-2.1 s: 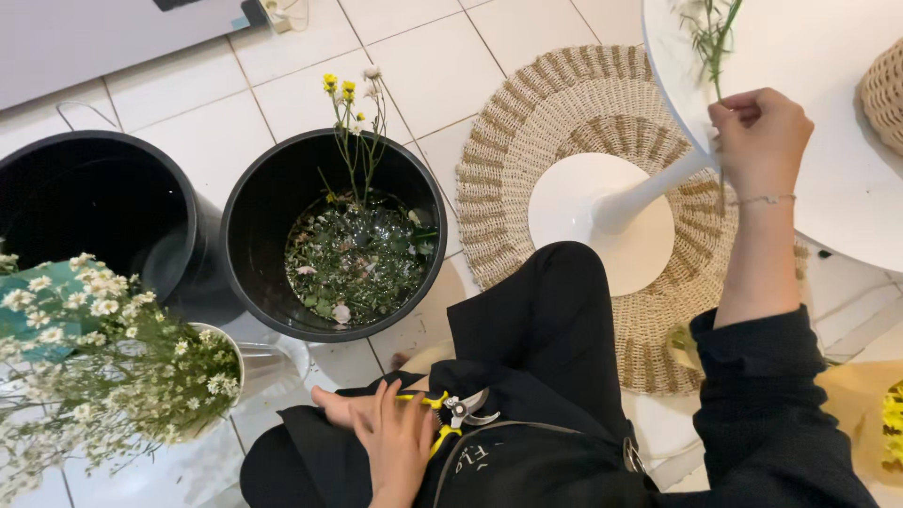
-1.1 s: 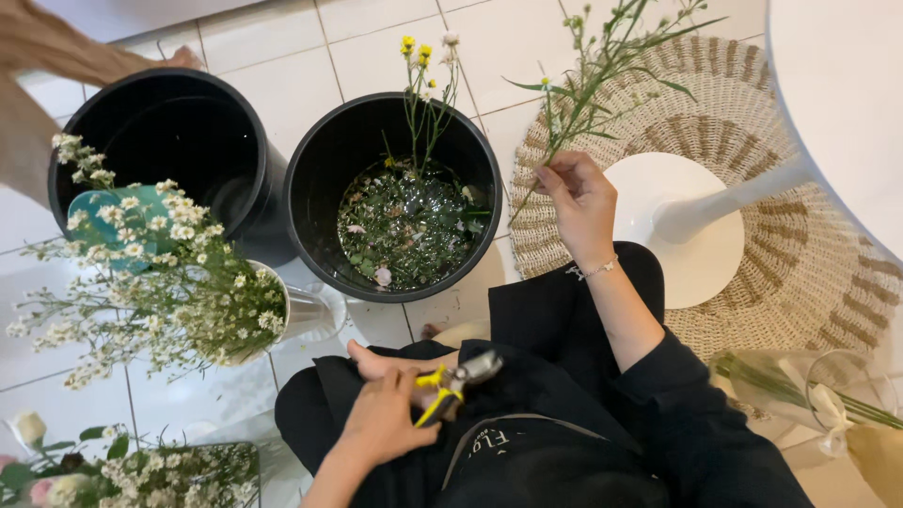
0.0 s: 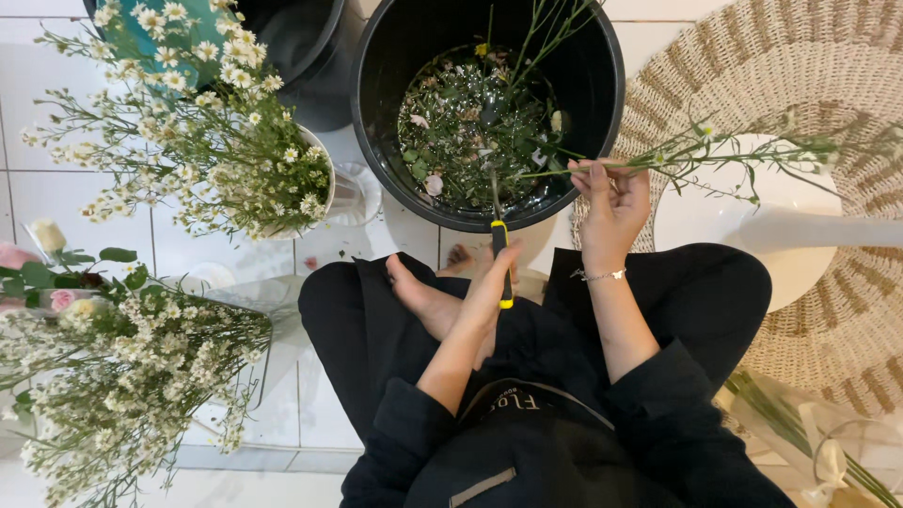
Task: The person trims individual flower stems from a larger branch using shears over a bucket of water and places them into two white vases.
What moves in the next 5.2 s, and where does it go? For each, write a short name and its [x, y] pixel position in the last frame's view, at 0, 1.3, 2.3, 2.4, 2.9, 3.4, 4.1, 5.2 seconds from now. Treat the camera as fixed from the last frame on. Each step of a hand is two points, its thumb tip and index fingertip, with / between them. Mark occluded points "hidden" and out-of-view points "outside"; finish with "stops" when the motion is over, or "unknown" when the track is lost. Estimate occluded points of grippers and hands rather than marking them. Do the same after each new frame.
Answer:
yellow-handled pruning shears: [499, 237] [505, 230] [483, 307] [489, 339] [514, 377] [510, 373] [492, 365] [492, 365]
white aster stem: [698, 155] [686, 176] [686, 157] [688, 153] [664, 148] [667, 157] [594, 153] [191, 477]
left hand: [519, 248]/[515, 247] [517, 256]/[525, 231] [480, 335]/[484, 319] [482, 376]/[474, 342] [528, 405]/[502, 373] [514, 406]/[494, 350] [461, 338]/[445, 312] [219, 387]/[220, 383]
right hand: [599, 163]/[602, 160] [589, 170]/[590, 171] [602, 165]/[605, 160] [604, 165]/[607, 159] [582, 191]/[583, 190] [590, 199]/[591, 193] [531, 217]/[529, 213] [297, 273]/[285, 255]

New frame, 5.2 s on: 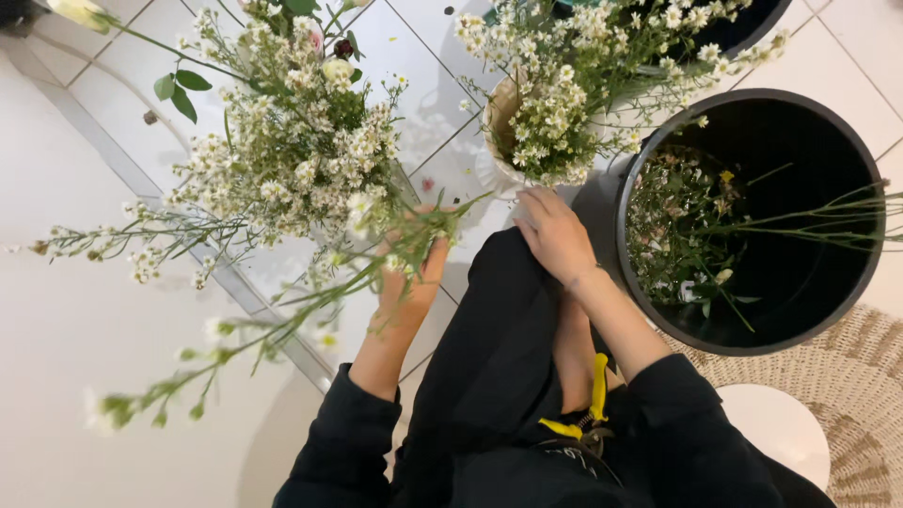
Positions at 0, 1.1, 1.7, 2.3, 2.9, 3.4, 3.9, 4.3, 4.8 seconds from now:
left hand: [403, 250]/[414, 250] [537, 181]/[541, 174] [375, 255]/[374, 243] [285, 266]/[301, 273] [322, 236]/[299, 234] [289, 275]/[304, 278] [394, 199]/[400, 193] [358, 230]/[359, 220] [398, 205]/[393, 196]
right hand: [518, 217]/[521, 195] [543, 198]/[550, 182] [509, 231]/[505, 212] [477, 257]/[468, 250] [463, 272]/[453, 266] [467, 272]/[459, 268] [481, 267]/[473, 263] [483, 260]/[475, 258] [487, 262]/[479, 261]

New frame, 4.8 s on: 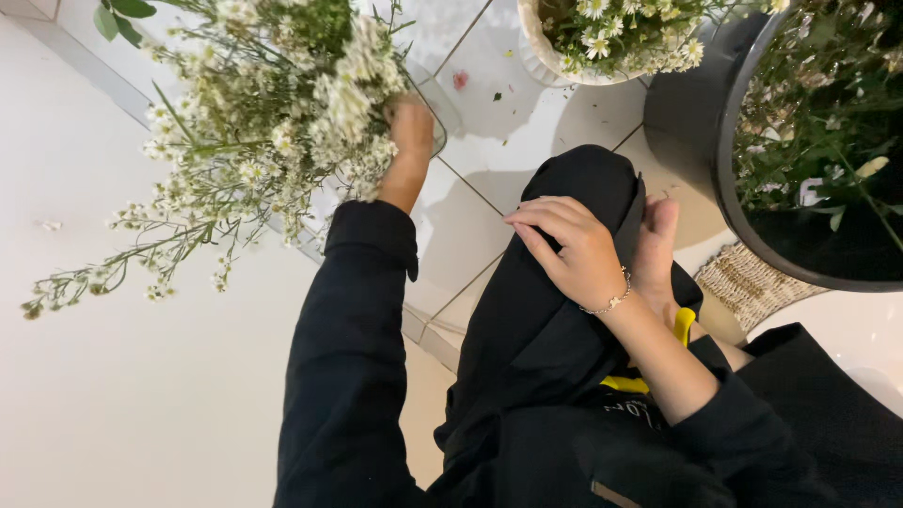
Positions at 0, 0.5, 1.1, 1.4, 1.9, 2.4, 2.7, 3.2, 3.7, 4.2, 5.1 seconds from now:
leafy aster stem: hidden hidden hidden [387, 68] [382, 65] [379, 137] [383, 131] [348, 138] [185, 209] [377, 102] outside
left hand: [418, 119]/[410, 108] [392, 148]/[392, 133] [411, 91]/[412, 106] [404, 88]/[395, 104] [390, 75]/[403, 91] [369, 140]/[392, 129] [362, 148]/[375, 129] [343, 168]/[375, 133] [266, 216]/[231, 218] [448, 105]/[536, 144] outside
right hand: [519, 226]/[509, 224] [519, 222]/[509, 221] [519, 220]/[509, 217] [521, 221]/[512, 220] [522, 230]/[513, 228] [522, 244]/[514, 243] [526, 249]/[519, 248] [548, 255]/[537, 252] [674, 280]/[662, 272] outside outside

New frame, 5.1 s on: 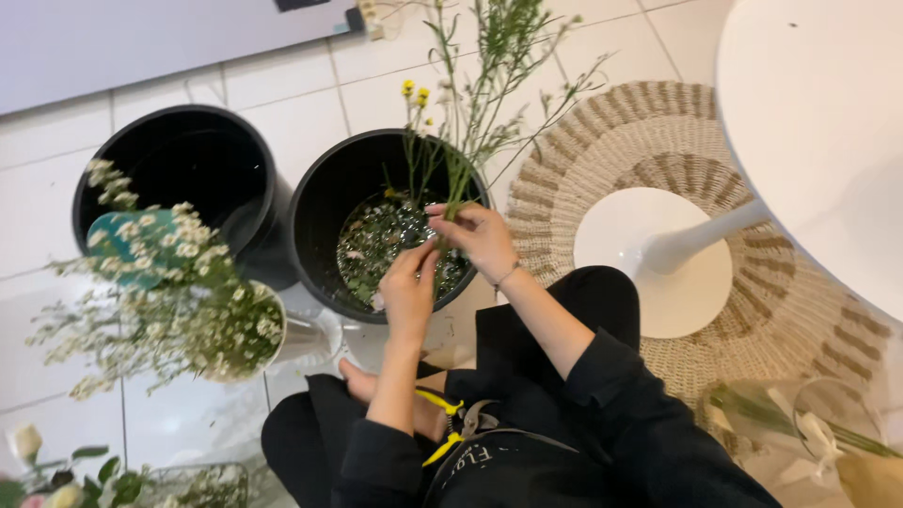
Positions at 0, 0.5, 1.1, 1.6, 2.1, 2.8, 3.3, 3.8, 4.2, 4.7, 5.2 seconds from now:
leafy aster stem: [480, 106] [457, 37] [360, 91] [410, 114] [429, 130] [441, 175] [426, 196] [430, 202] [438, 206] [429, 206] [496, 186]
branched aster stem: [501, 141] [575, 70] [795, 50] [790, 135] [757, 144] [639, 176] stops
left hand: [438, 251]/[433, 239] [436, 230]/[439, 223] [384, 252]/[383, 245] [417, 265]/[417, 255] [415, 276]/[419, 266] [407, 255]/[398, 229] [409, 254]/[407, 241] [409, 254]/[409, 243] [412, 264]/[408, 243] [426, 269]/[426, 266] [389, 271]/[385, 253]
right hand: [430, 227]/[439, 229] [473, 198]/[474, 186] [709, 84]/[706, 76] [818, 97]/[825, 91] unknown

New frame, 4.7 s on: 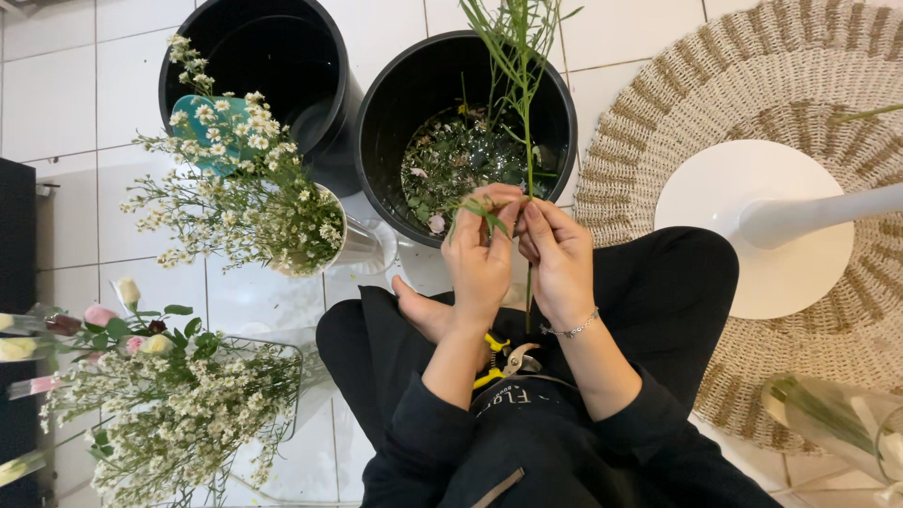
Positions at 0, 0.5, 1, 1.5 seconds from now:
leafy aster stem: [528, 124] [614, 110] [616, 98] [639, 94]
left hand: [513, 200]/[514, 196] [469, 195]/[468, 175] [521, 386]/[524, 337] [478, 399]/[499, 333]
right hand: [532, 207]/[515, 195] [587, 181]/[570, 165] [575, 189]/[559, 172] [589, 187]/[574, 171]

